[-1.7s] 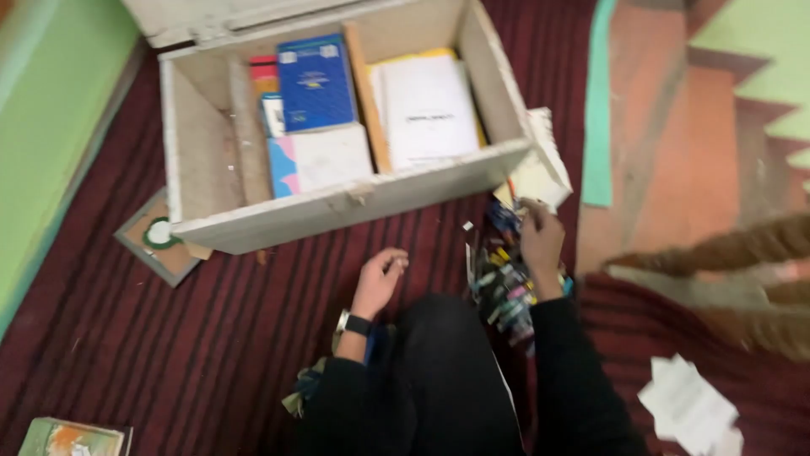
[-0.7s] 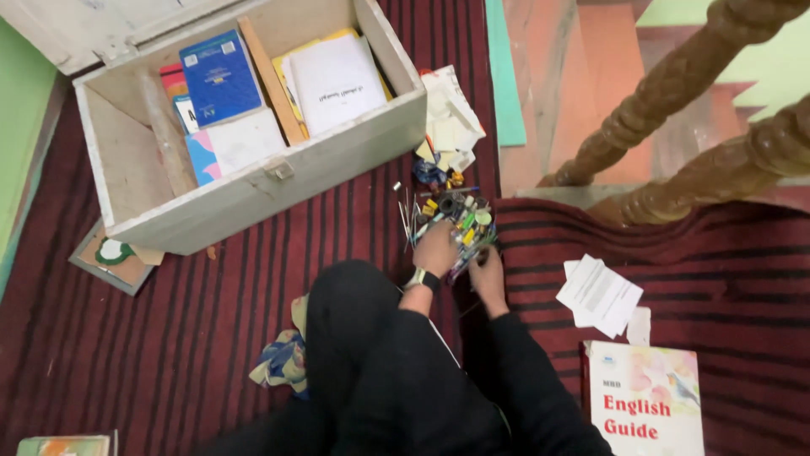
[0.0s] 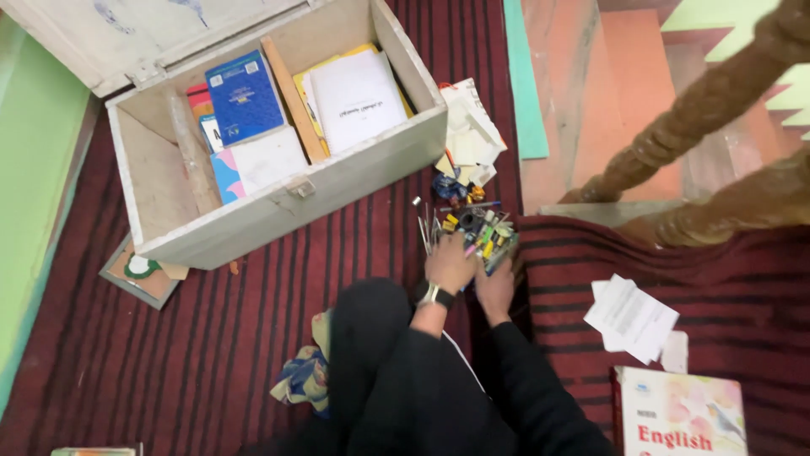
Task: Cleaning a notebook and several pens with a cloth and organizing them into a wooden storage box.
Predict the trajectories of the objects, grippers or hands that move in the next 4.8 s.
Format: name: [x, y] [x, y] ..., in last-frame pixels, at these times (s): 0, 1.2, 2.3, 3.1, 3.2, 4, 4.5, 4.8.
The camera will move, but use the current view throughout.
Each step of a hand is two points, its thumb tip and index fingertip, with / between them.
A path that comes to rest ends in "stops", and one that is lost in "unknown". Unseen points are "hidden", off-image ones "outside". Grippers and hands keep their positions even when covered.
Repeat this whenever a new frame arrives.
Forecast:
dark marker pen: hidden hidden [335, 261] [199, 339] [195, 360] stops
left hand: [472, 255]/[462, 243] [394, 308]/[401, 298] [311, 347]/[311, 330] outside outside outside outside outside
right hand: [479, 258]/[500, 260] [463, 268]/[464, 258] [359, 279]/[347, 265] [206, 362]/[185, 340] [145, 406]/[113, 389] outside outside outside

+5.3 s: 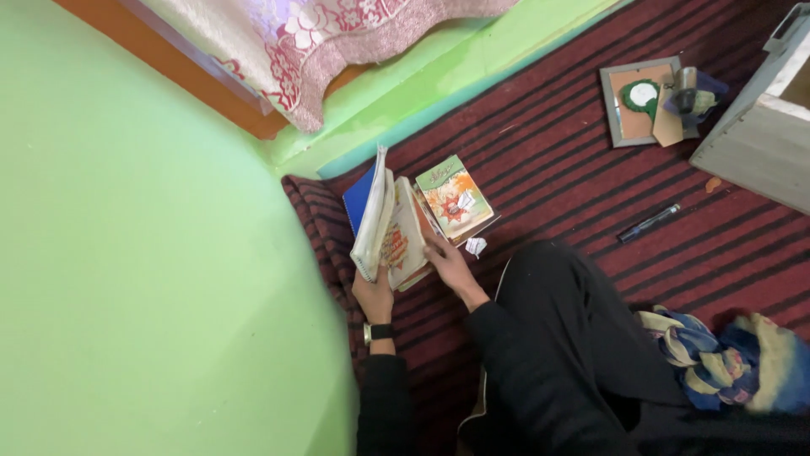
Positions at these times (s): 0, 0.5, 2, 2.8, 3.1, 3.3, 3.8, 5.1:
brown notebook: hidden hidden [424, 227] [417, 230] [561, 138] [672, 185] [739, 258] [757, 257]
blue and beige cloth: [721, 360] [721, 360] [721, 360] [721, 360] [721, 360] [721, 360] [721, 360] outside
blue spiral notebook with stacked books: [370, 213] [380, 212] [364, 215] [365, 217] [395, 221] [404, 223] [395, 218] [395, 218]
dark marker pen: [648, 222] [648, 222] [648, 222] [648, 222] [648, 222] [648, 222] hidden [759, 231]
cream book with red emblem: [402, 237] [403, 231] [379, 221] [382, 222] hidden hidden hidden hidden
left hand: [383, 261]/[371, 256] [409, 262]/[387, 242] [385, 266]/[369, 264] [385, 270]/[370, 266] [426, 268]/[416, 243] [469, 274]/[452, 240] [636, 244]/[628, 238] [675, 264]/[657, 253]
right hand: [423, 250]/[423, 239] [426, 236]/[419, 225] [398, 283]/[390, 260] [434, 241]/[431, 233] [598, 201]/[597, 181] [709, 253]/[706, 237] [787, 317]/[788, 314] [761, 283]/[802, 252]

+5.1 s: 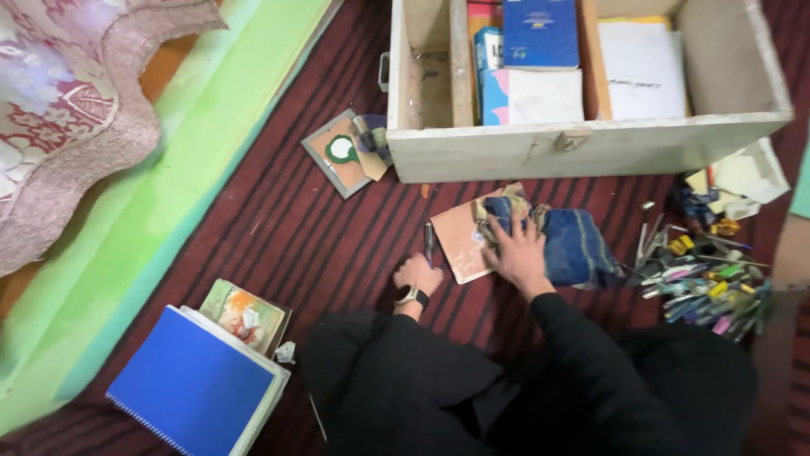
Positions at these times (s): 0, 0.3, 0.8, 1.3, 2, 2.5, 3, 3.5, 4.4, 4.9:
brown notebook: [471, 236] [470, 235] [479, 237] [479, 236] [463, 231] [483, 212] [482, 212] [483, 213] [473, 231] [467, 233]
blue and beige cloth: [557, 241] [555, 238] [554, 229] [554, 234] [514, 236] [490, 235] [491, 234] [500, 233] [554, 231] [548, 239]
dark marker pen: [429, 242] [414, 224] stops
left hand: [434, 269]/[421, 266] [450, 281]/[459, 256] [454, 299]/[461, 264] [452, 292]/[461, 263] [464, 296]/[473, 275] [483, 326]/[481, 315] [477, 323]/[474, 315] [477, 325]/[473, 316] [468, 303]/[466, 271] [446, 285]/[454, 276]
right hand: [484, 252]/[490, 217] [493, 237]/[504, 198] [518, 232]/[519, 207] [522, 234]/[520, 213] [518, 225]/[515, 223] [435, 270]/[419, 245] [437, 264]/[423, 247] [441, 270]/[426, 248] [527, 251]/[521, 231] [518, 249]/[516, 229]

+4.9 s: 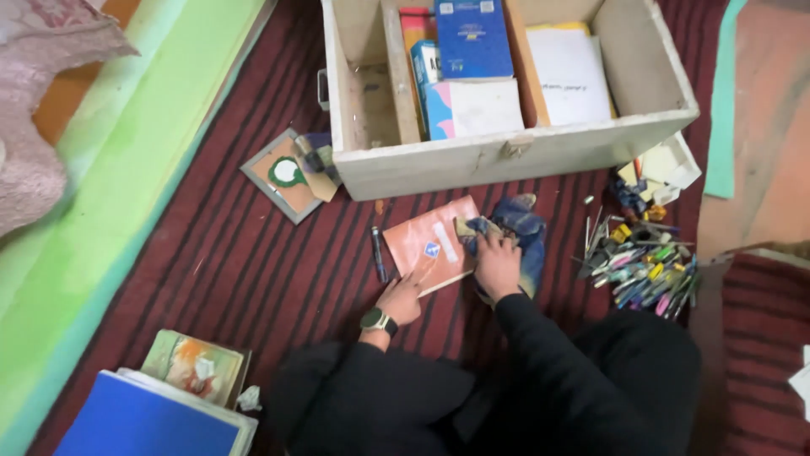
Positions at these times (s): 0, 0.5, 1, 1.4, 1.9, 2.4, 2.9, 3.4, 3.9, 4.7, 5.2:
brown notebook: [432, 246] [435, 248] [431, 230] [414, 256] [445, 253] [460, 255] [477, 217] [444, 245] [427, 258] [440, 241] [440, 237]
blue and beige cloth: [511, 243] [506, 251] [481, 244] [467, 218] [518, 255] [558, 272] [557, 229] [537, 243] [489, 232] [502, 264] [477, 241]
left hand: [419, 302]/[424, 291] [424, 305]/[435, 303] [423, 303]/[419, 296] [420, 319]/[419, 289] [430, 308]/[420, 293] [442, 267]/[431, 220] [436, 238]/[442, 231] [425, 321]/[434, 291] [429, 343]/[433, 296] [415, 304]/[416, 276] [419, 316]/[418, 287]
right hand: [483, 255]/[478, 235] [472, 275]/[468, 252] [426, 272]/[414, 261] [415, 233]/[400, 223] [474, 288]/[471, 262] [541, 281]/[522, 252] [568, 235]/[578, 191] [523, 242]/[538, 205] [453, 249]/[451, 225] [457, 298]/[447, 285] [407, 262]/[408, 249]

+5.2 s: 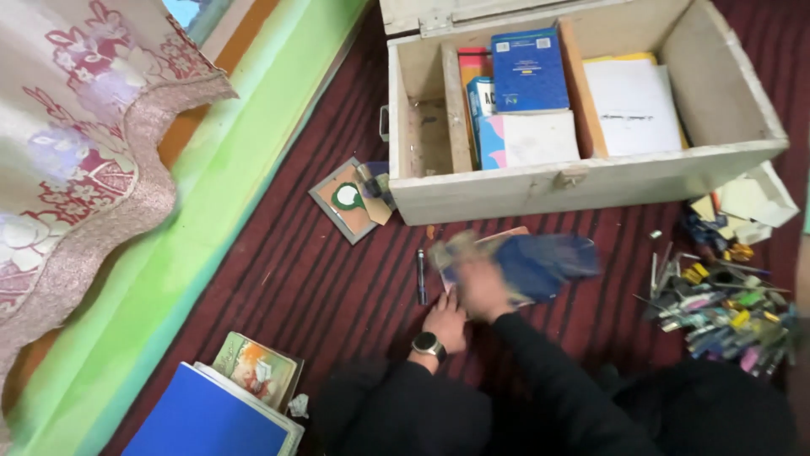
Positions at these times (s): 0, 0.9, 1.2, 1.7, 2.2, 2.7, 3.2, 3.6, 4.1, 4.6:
brown notebook: [487, 260] [480, 269] [483, 262] [474, 274] [487, 263] [504, 259] [485, 297] [487, 287] [488, 289] [472, 291]
blue and beige cloth: [525, 266] [564, 281] [533, 286] [551, 252] [550, 301] [602, 279] [563, 276] [520, 289] [605, 274] [498, 264]
left hand: [461, 337]/[462, 308] [459, 331]/[462, 296] [460, 324]/[456, 274] [467, 327]/[468, 285] [462, 322]/[463, 288] [454, 285]/[463, 279] [444, 287]/[446, 273] [446, 286]/[447, 278] [437, 290]/[440, 280] [436, 282]/[440, 277]
right hand: [452, 281]/[454, 268] [519, 300]/[514, 273] [469, 323]/[457, 305] [500, 260]/[499, 232] [496, 332]/[487, 308] [634, 264]/[644, 244] [550, 256]/[564, 234] [459, 324]/[457, 290] [587, 287]/[599, 262] [484, 279]/[484, 270]

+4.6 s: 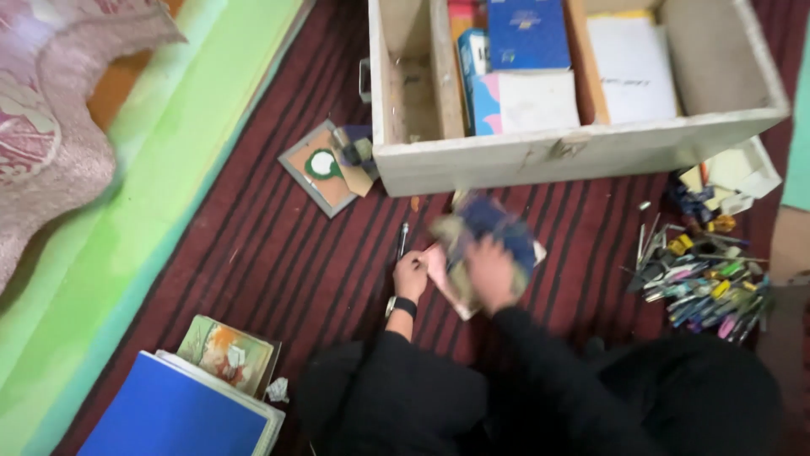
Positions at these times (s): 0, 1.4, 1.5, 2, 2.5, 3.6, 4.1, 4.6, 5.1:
brown notebook: [458, 269] [458, 326] [454, 325] [463, 302] [469, 279] [507, 265] outside outside [532, 59]
blue and beige cloth: [486, 241] [486, 264] [485, 267] [496, 262] [465, 311] hidden [513, 266] stops
left hand: [421, 260]/[425, 255] [435, 266]/[437, 262] [434, 265]/[437, 261] [437, 253]/[437, 248] [434, 252]/[434, 246] [443, 227]/[436, 215] [538, 168]/[535, 156] [442, 182]/[447, 168] [479, 213]/[486, 200]
right hand: [471, 257]/[472, 247] [466, 293]/[457, 259] [466, 300]/[457, 265] [526, 234]/[536, 211] [456, 357]/[426, 322] [567, 317]/[561, 281] [799, 98]/outside [585, 58]/[595, 34] [606, 104]/[615, 78]

